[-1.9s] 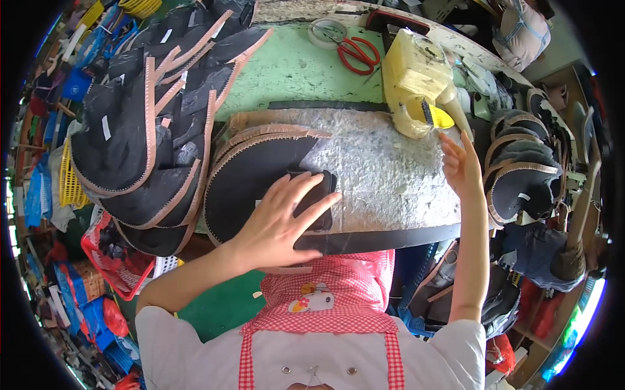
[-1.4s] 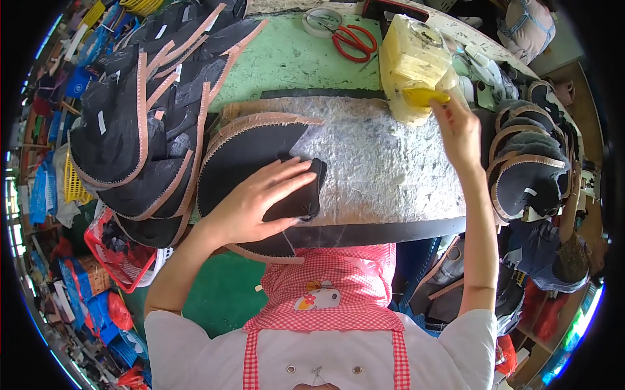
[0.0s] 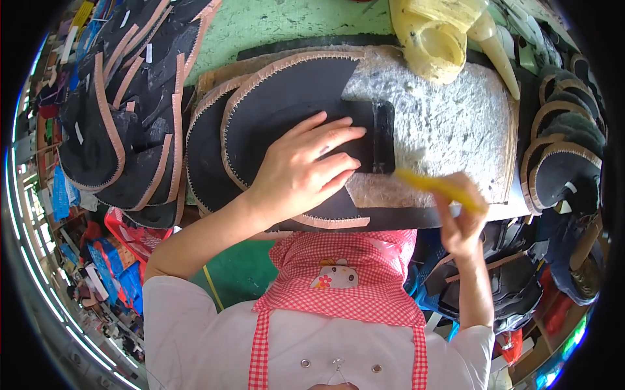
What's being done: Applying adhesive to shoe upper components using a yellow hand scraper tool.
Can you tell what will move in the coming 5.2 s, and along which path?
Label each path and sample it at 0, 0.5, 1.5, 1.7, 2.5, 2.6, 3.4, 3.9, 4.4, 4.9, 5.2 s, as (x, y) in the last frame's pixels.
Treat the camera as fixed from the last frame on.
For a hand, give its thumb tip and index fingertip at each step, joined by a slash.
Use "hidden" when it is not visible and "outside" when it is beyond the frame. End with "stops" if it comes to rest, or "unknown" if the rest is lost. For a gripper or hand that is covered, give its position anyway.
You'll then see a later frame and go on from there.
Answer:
yellow glue scraper brush: (436, 188) (413, 178) (470, 51) (452, 77) (355, 210) (374, 216) (445, 153) (493, 90) (497, 102) (441, 130) (444, 118)
black shoe upper with tan trim: (298, 139) (298, 146) (297, 149) (291, 150) (281, 162) (280, 163) (245, 169) outside (140, 20) stops
black shoe upper with tan trim: (206, 154) (206, 154) (206, 154) (206, 154) (206, 154) (206, 154) (206, 154) (206, 154) (242, 155) (307, 142) (303, 140)
left hand: (345, 169)/(348, 165) (336, 155)/(340, 155) (246, 120)/(233, 93) (226, 125)/(237, 117) (232, 126)/(245, 128) (231, 127)/(244, 127) (228, 97)/(243, 80) (136, 31)/(127, 11) (261, 163)/(273, 141) (349, 180)/(365, 165) (342, 174)/(360, 166)
right hand: (434, 190)/(431, 179) (422, 172)/(415, 159) (483, 51)/(483, 56) (451, 78)/(449, 85) (365, 202)/(346, 195) (382, 211)/(364, 199) (441, 158)/(440, 146) (482, 92)/(483, 85) (507, 106)/(501, 102) (448, 126)/(451, 114) (434, 135)/(436, 121)

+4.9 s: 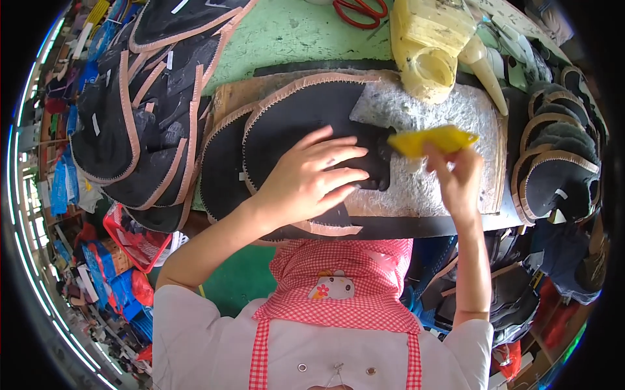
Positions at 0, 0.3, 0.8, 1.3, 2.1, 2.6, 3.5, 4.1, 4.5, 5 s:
yellow glue scraper brush: (431, 141) (433, 131) (431, 192) (432, 178) (409, 100) (289, 156) (453, 65) (469, 108) (474, 79) (450, 69)
black shoe upper with tan trim: (311, 154) (307, 153) (308, 153) (307, 155) (314, 158) (319, 163) (312, 158) (133, 51) stops
black shoe upper with tan trim: (224, 171) (224, 171) (224, 171) (224, 171) (224, 171) (224, 171) (224, 171) (224, 171) (248, 175) (294, 150)
left hand: (349, 189)/(363, 175) (342, 184)/(359, 177) (341, 169)/(349, 163) (323, 151)/(327, 147) (246, 129)/(250, 129) (252, 123)/(257, 126) (294, 101)/(303, 78) (101, 50)/(76, 30) (286, 208)/(293, 189) (343, 162)/(342, 152)
right hand: (437, 139)/(440, 128) (425, 146)/(427, 134) (423, 195)/(421, 189) (420, 178)/(417, 168) (425, 95)/(423, 109) (306, 161)/(280, 148) (452, 76)/(460, 81) (476, 113)/(476, 118) (471, 81)/(470, 82) (460, 77)/(465, 77)

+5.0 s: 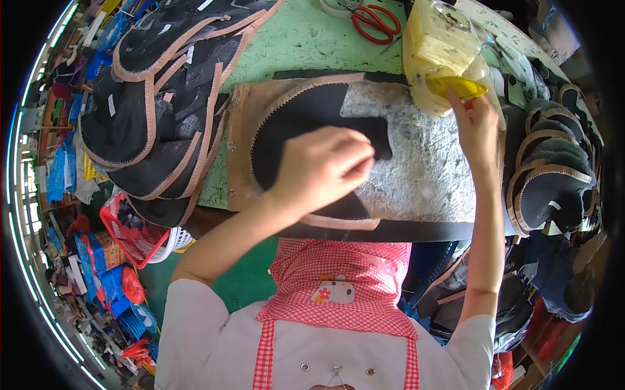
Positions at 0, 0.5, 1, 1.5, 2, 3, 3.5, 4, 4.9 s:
yellow glue scraper brush: (457, 88) (428, 119) (433, 172) (394, 165) (453, 98) (334, 201) (432, 171) (439, 168) (414, 148)
black shoe upper with tan trim: (314, 151) (317, 143) (317, 145) (318, 148) (319, 151) (328, 153) (323, 152) (318, 154) (309, 148)
left hand: (357, 166)/(357, 157) (355, 180)/(362, 171) (356, 181)/(360, 172) (335, 159)/(332, 151) (261, 129)/(257, 118) (261, 127)/(263, 127) (258, 134)/(257, 131) (315, 116)/(312, 90) (287, 206)/(331, 176)
right hand: (466, 96)/(470, 96) (422, 127)/(426, 122) (427, 181)/(423, 171) (399, 164)/(391, 153) (439, 103)/(436, 103) (349, 199)/(328, 183) (428, 183)/(429, 176) (435, 171)/(433, 177) (410, 160)/(404, 148)

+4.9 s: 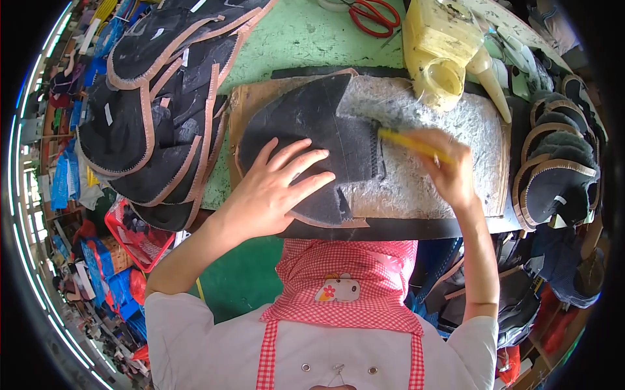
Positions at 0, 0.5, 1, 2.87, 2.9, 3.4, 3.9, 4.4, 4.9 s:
yellow glue scraper brush: (415, 145) (463, 153) (463, 153) (463, 153) (463, 153) (471, 165) (491, 88) (437, 115) (437, 185)
black shoe upper with tan trim: (308, 148) (176, 30) (114, 74) stops
black shoe upper with tan trim: (558, 194) (558, 194) (550, 192) (239, 168) (241, 167) (248, 161) (320, 145) stops
left hand: (287, 209)/(331, 177) (132, 42)/(130, 24) (88, 76)/(72, 66) (248, 123)/(256, 74) (256, 120)/(263, 81) (273, 121)/(285, 104) (364, 180)/(370, 159) (353, 177)/(361, 166) (355, 177)/(361, 166)
right hand: (411, 157)/(405, 146) (491, 175)/(482, 203) (573, 199)/(584, 210) (415, 162)/(411, 134) (448, 158)/(445, 132) (477, 170)/(483, 166) (489, 89)/(486, 88) (431, 128)/(432, 116) (430, 187)/(430, 178)

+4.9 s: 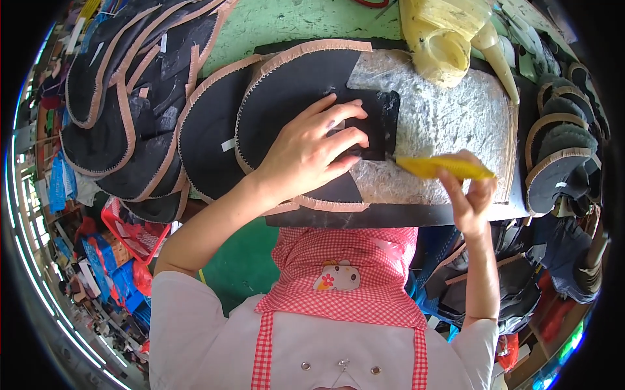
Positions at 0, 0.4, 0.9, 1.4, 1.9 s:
yellow glue scraper brush: (442, 168) (445, 148) (409, 153) (492, 73) (295, 114)
black shoe upper with tan trim: (308, 125) (304, 126) (307, 129) (312, 127) (310, 138)
left hand: (351, 157)/(358, 145) (342, 155)/(345, 145) (328, 141)/(338, 127) (240, 111)/(240, 98) (243, 112)/(244, 116)
right hand: (435, 169)/(434, 160) (437, 156)/(435, 147) (414, 152)/(409, 136) (491, 73)/(485, 77) (302, 110)/(299, 93)

